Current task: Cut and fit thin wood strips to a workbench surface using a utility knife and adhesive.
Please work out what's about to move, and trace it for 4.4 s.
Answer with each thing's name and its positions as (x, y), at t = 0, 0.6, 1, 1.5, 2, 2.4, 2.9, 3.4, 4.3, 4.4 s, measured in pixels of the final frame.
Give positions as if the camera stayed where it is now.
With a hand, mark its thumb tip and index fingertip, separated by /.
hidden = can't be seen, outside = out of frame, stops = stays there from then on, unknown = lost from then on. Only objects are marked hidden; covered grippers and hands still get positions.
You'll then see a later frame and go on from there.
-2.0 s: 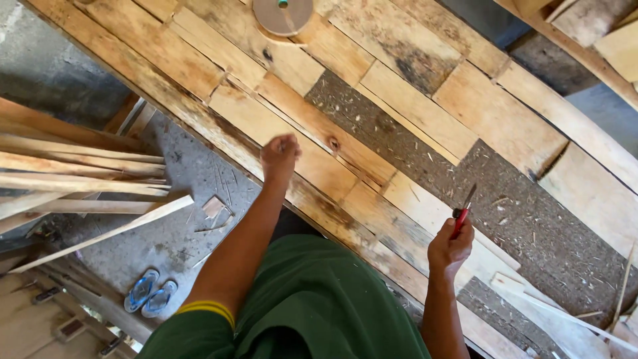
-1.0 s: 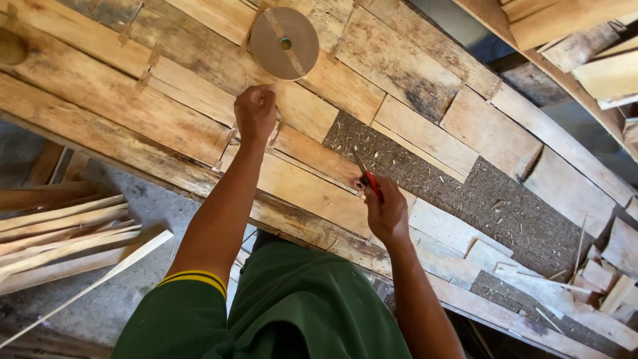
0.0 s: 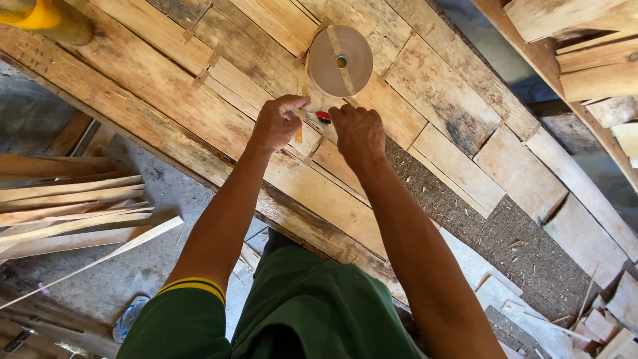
red utility knife: (323, 116) (405, 186) (408, 198) (425, 193) stops
short strip of brown paper tape: (299, 128) (280, 159) (294, 216) (287, 223) (110, 112) outside (52, 10) outside outside outside
left hand: (301, 120)/(310, 100) (278, 154)/(271, 136) (298, 207)/(298, 203) (275, 218)/(276, 223) (73, 111)/(55, 102) (17, 28)/(6, 23) (67, 10)/(62, 32) (50, 10)/(56, 27) (27, 19)/(39, 33) outside/(2, 30)
right hand: (344, 129)/(336, 118) (403, 192)/(408, 186) (407, 202)/(414, 194) (300, 222)/(296, 221) (137, 114)/(142, 116) outside (51, 6)/outside outside (29, 1)/outside outside

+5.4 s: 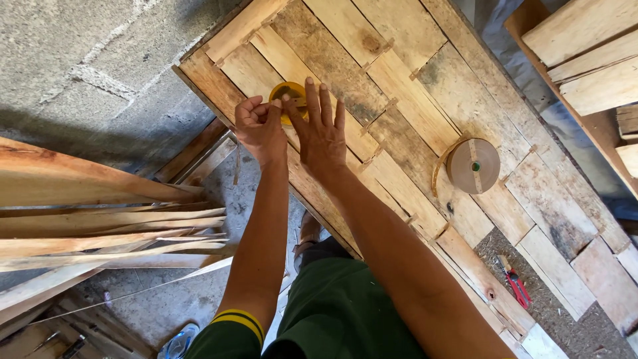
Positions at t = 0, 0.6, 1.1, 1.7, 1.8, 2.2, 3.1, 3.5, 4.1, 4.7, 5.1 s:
yellow plastic cup with sponge: (289, 102) (289, 102) (289, 102) (289, 102) (289, 102) (289, 102) (289, 102) (286, 100) (320, 110) (438, 271) (517, 352)
short strip of brown paper tape: (293, 104) (280, 104) (290, 104) (307, 117) (310, 117) (294, 114) (258, 103) (257, 166) (291, 188) (327, 229) (373, 278)
left hand: (276, 101)/(261, 97) (262, 99)/(242, 87) (274, 100)/(242, 75) (294, 103)/(248, 100) (295, 103)/(249, 98) (277, 104)/(256, 92) (242, 108)/(224, 103) (242, 171)/(228, 166) (280, 185)/(273, 175) (316, 222)/(314, 211) (365, 272)/(365, 261)
right hand: (302, 136)/(287, 96) (300, 107)/(304, 87) (303, 110)/(306, 104) (316, 118)/(328, 104) (319, 122)/(333, 107) (311, 118)/(326, 95) (295, 138)/(308, 83) (280, 123)/(296, 64) (314, 131)/(336, 83) (429, 287)/(471, 271) outside

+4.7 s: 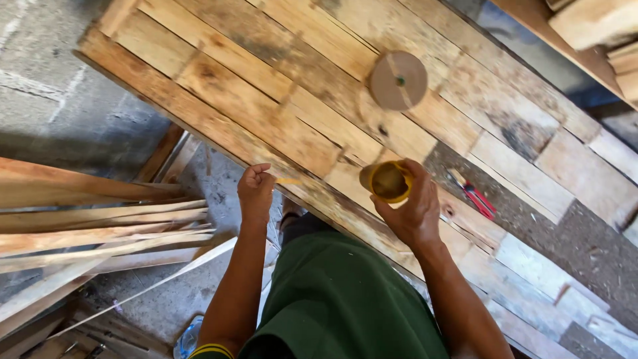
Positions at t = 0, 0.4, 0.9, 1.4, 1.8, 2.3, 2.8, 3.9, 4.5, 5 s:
yellow plastic cup with sponge: (387, 182) (512, 253) (583, 227) (526, 129) (493, 103) (483, 106) (478, 106) (487, 117) stops
short strip of brown paper tape: (287, 182) (345, 219) (363, 223) (343, 221) (323, 235) (319, 237) (329, 230) (440, 217) (486, 226) (489, 187)
left hand: (273, 176)/(269, 166) (334, 214)/(333, 203) (352, 215)/(351, 204) (332, 220)/(329, 209) (310, 232)/(306, 222) (306, 233)/(302, 223) (317, 227)/(312, 217) (428, 218)/(427, 198) (481, 230)/(477, 223) (469, 193)/(466, 196)
right hand: (375, 196)/(404, 162) (489, 259)/(539, 243) (560, 226)/(619, 228) (506, 135)/(561, 116) (477, 111)/(523, 87) (469, 112)/(511, 92) (459, 120)/(516, 87) (455, 220)/(462, 211) (498, 225)/(517, 206) (519, 185)/(531, 171)

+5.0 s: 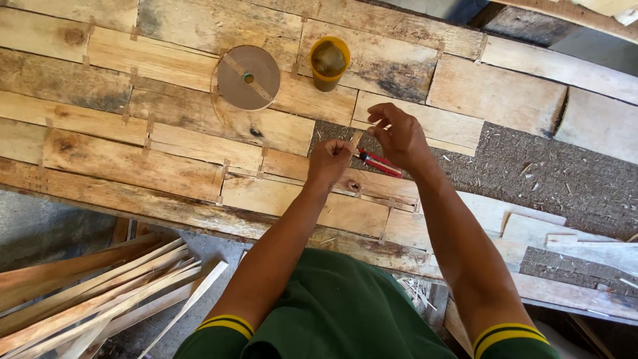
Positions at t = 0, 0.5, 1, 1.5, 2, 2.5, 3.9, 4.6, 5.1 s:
red utility knife: (377, 163) (377, 163) (377, 163) (377, 163) (377, 163) (377, 163) (377, 163) (406, 141) (390, 98)
short strip of brown paper tape: (357, 138) (361, 109) (360, 96) (360, 96) (359, 98) (360, 98) (356, 102) stops
left hand: (352, 148)/(353, 152) (359, 115)/(359, 118) (358, 106)/(358, 112) (360, 99)/(356, 112) (359, 103)/(357, 115) (356, 105)/(357, 115) (350, 102)/(351, 108) (354, 109)/(353, 111) (355, 110)/(354, 112)
right hand: (373, 126)/(375, 107) (368, 95)/(367, 78) (363, 86)/(364, 69) (362, 89)/(365, 70) (363, 91)/(366, 72) (365, 92)/(367, 74) (374, 134)/(377, 126) (413, 153)/(414, 147) (400, 103)/(399, 93)

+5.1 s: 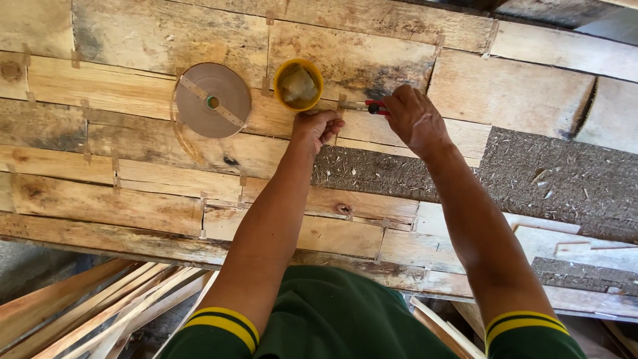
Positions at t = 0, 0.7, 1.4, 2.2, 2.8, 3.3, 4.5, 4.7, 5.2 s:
red utility knife: (375, 108) (370, 104) (366, 104) (384, 175) (389, 227) (402, 228) stops
short strip of brown paper tape: (341, 107) (341, 108) (340, 108) (329, 125) (367, 158) (409, 182) (417, 113) (417, 112) (417, 108)
left hand: (339, 113)/(338, 116) (340, 110)/(339, 112) (339, 109)/(338, 112) (324, 119)/(330, 121) (368, 163)/(367, 159) (405, 179)/(406, 179) (404, 152)/(404, 142) (406, 151)/(407, 140) (407, 154)/(419, 129)
right hand: (388, 113)/(386, 102) (384, 105)/(381, 97) (386, 106)/(379, 100) (399, 172)/(394, 169) (400, 228)/(399, 216) (416, 191)/(423, 169) (427, 108)/(433, 91) (427, 105)/(431, 88) (426, 103)/(430, 86)

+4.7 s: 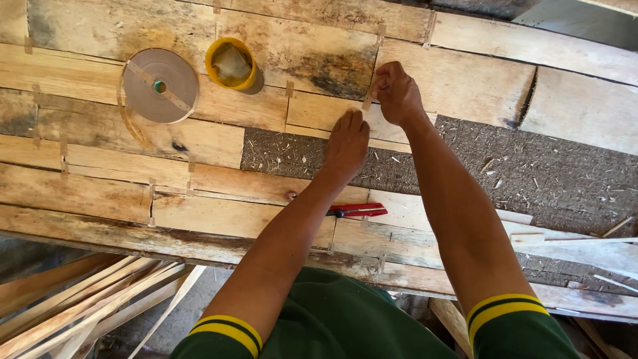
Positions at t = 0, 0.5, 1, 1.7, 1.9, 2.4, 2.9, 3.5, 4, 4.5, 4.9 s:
left hand: (360, 137)/(361, 126) (363, 141)/(372, 116) (364, 138)/(372, 113) (364, 146)/(371, 117) (365, 147)/(370, 118) (365, 149)/(369, 118) (357, 148)/(364, 126) stops
right hand: (378, 92)/(380, 75) (377, 90)/(380, 74) (379, 91)/(380, 73) (376, 89)/(385, 71) (374, 90)/(386, 70) (369, 97)/(382, 74) (368, 104)/(387, 70) (365, 95)/(388, 68) (363, 109)/(387, 69) (364, 104)/(386, 67) (361, 90)/(395, 63)

